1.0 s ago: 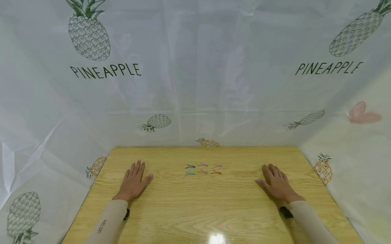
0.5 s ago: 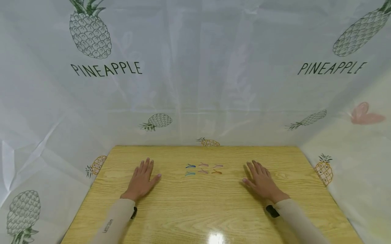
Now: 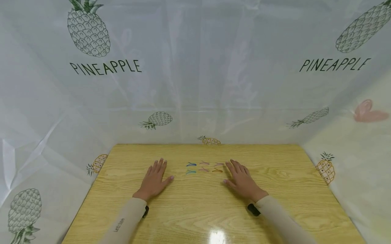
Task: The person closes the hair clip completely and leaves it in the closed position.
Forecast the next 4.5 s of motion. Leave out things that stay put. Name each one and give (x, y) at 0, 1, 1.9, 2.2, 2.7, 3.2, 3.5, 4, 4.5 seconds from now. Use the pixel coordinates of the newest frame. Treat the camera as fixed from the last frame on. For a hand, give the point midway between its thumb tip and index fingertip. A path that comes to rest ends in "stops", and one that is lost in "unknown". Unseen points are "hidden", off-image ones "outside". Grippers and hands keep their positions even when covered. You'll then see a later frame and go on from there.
light blue hair clip: (191, 172) (191, 172) (191, 172) (191, 172) (191, 172) (190, 173) (189, 174) (187, 182) (184, 185)
left hand: (169, 171) (184, 175) (187, 175) (187, 174) (188, 175) (189, 178) (187, 178) (184, 187) (180, 191)
right hand: (227, 174) (202, 174) (195, 173) (195, 173) (194, 174) (194, 173) (193, 175) (189, 185) (184, 191)

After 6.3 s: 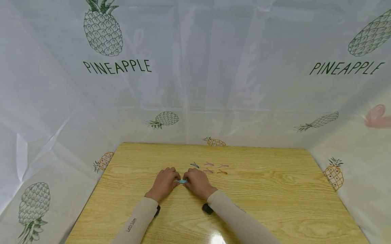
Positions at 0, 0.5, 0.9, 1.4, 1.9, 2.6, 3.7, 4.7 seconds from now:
dark blue hair clip: (195, 165) (195, 165) (195, 165) (195, 165) (194, 164) (194, 165) (194, 171) (195, 179)
left hand: (180, 185) (181, 184) (183, 175) (188, 169) (191, 167) (192, 168) (191, 173) (192, 183)
right hand: (183, 185) (186, 182) (193, 171) (196, 168) (197, 167) (198, 168) (197, 174) (198, 183)

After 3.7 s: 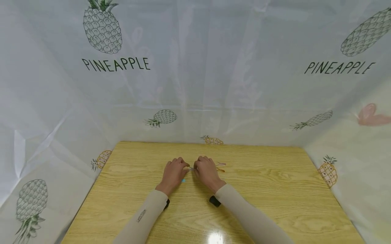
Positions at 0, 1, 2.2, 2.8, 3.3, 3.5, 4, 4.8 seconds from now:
dark blue hair clip: (192, 169) (193, 176) (194, 184) (194, 187) (194, 188) stops
left hand: (189, 171) (190, 181) (190, 189) (191, 191) (191, 193) stops
right hand: (194, 171) (196, 180) (197, 189) (197, 191) (198, 193) stops

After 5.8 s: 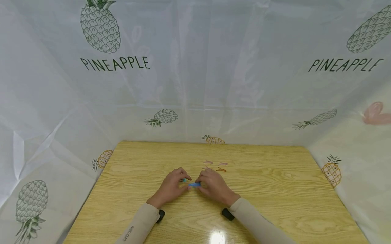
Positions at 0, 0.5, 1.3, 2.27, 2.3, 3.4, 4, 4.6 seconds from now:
pink hair clip: (206, 168) (206, 168) (206, 168) (206, 168) (206, 168) (208, 169) (206, 169) (205, 176)
left hand: (192, 188) (191, 186) (193, 184) (200, 177) (200, 176) (205, 173) (204, 174) (203, 179)
right hand: (197, 188) (196, 185) (196, 184) (207, 176) (208, 176) (211, 171) (210, 174) (211, 179)

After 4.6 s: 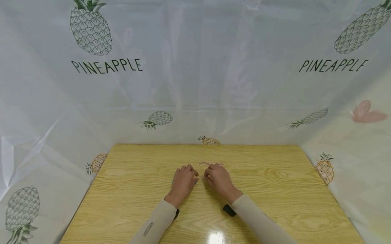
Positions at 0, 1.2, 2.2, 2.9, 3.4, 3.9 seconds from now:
pink hair clip: (200, 178) (203, 187) (204, 191) (204, 193) (204, 191) (206, 187)
left hand: (199, 181) (200, 191) (201, 196) (201, 197) (202, 195) (203, 190)
right hand: (206, 180) (207, 191) (208, 196) (207, 197) (208, 194) (209, 191)

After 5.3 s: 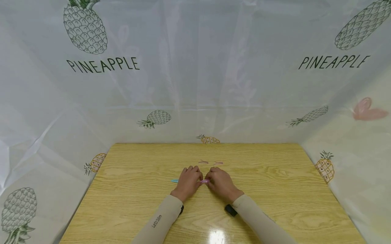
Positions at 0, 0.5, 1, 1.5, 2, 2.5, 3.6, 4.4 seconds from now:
orange hair clip: (216, 169) (216, 169) (216, 169) (216, 169) (216, 169) (216, 172) (210, 178) (209, 184)
left hand: (203, 185) (204, 185) (209, 177) (213, 173) (214, 174) (214, 176) (208, 183) (205, 187)
right hand: (207, 184) (208, 184) (220, 175) (222, 174) (221, 173) (221, 175) (215, 183) (213, 187)

